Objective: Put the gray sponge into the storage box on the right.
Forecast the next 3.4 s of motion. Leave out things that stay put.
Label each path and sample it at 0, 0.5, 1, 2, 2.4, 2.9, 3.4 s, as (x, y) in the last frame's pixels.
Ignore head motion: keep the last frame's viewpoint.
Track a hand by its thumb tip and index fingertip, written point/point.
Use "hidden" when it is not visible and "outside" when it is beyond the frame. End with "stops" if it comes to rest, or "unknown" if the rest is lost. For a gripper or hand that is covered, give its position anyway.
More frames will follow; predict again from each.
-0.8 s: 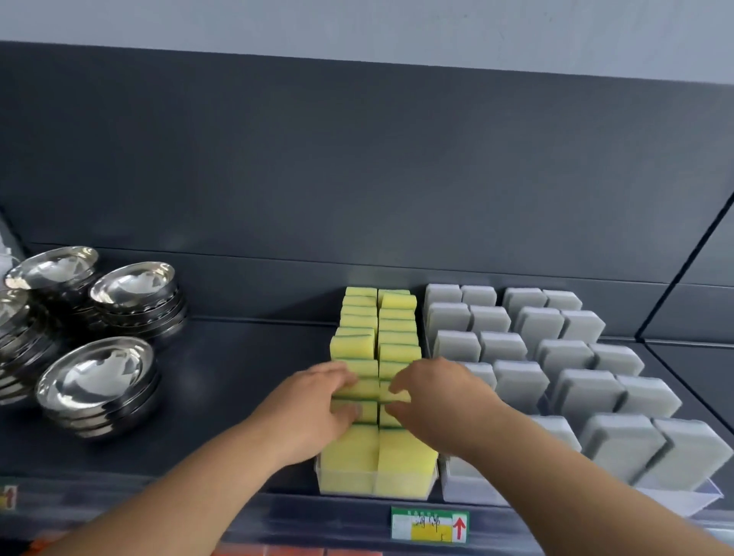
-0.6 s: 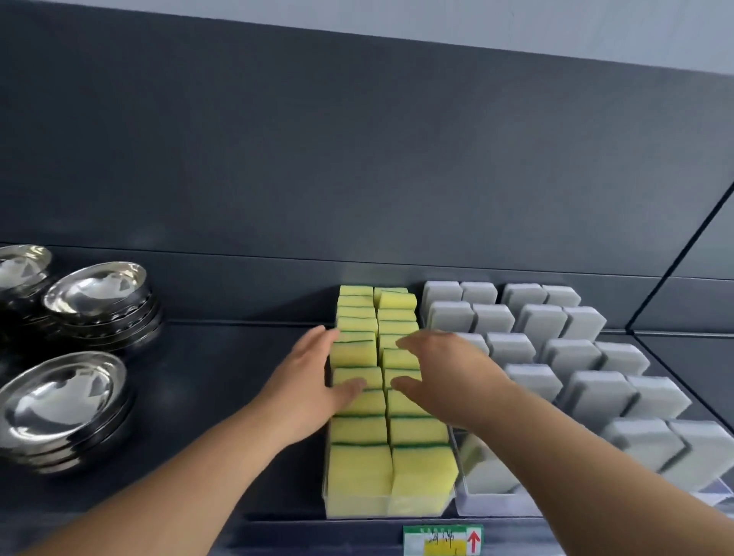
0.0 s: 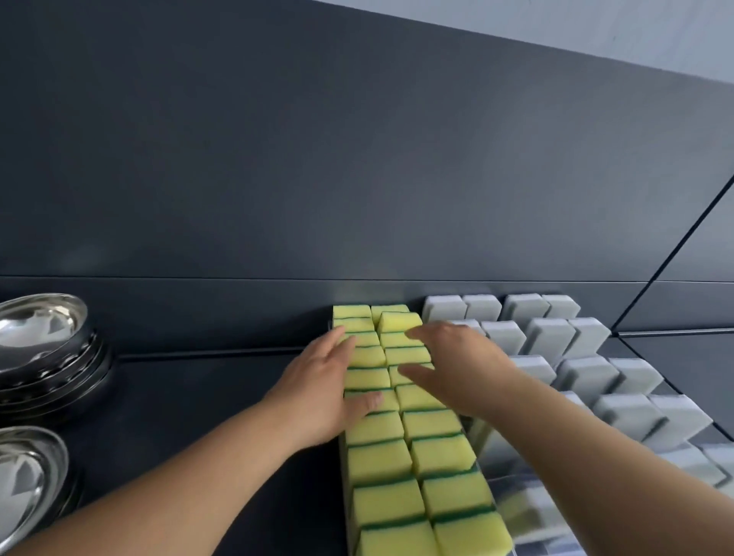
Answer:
left hand: (385, 390)/(356, 327) (384, 384)/(357, 328) (374, 344)/(360, 315) outside/(408, 461) outside/(474, 483) outside/(412, 490) outside/(399, 496)
right hand: (396, 361)/(401, 322) (390, 343)/(379, 312) (413, 370)/(404, 355) outside/(466, 512) outside outside/(493, 517) outside/(637, 506)

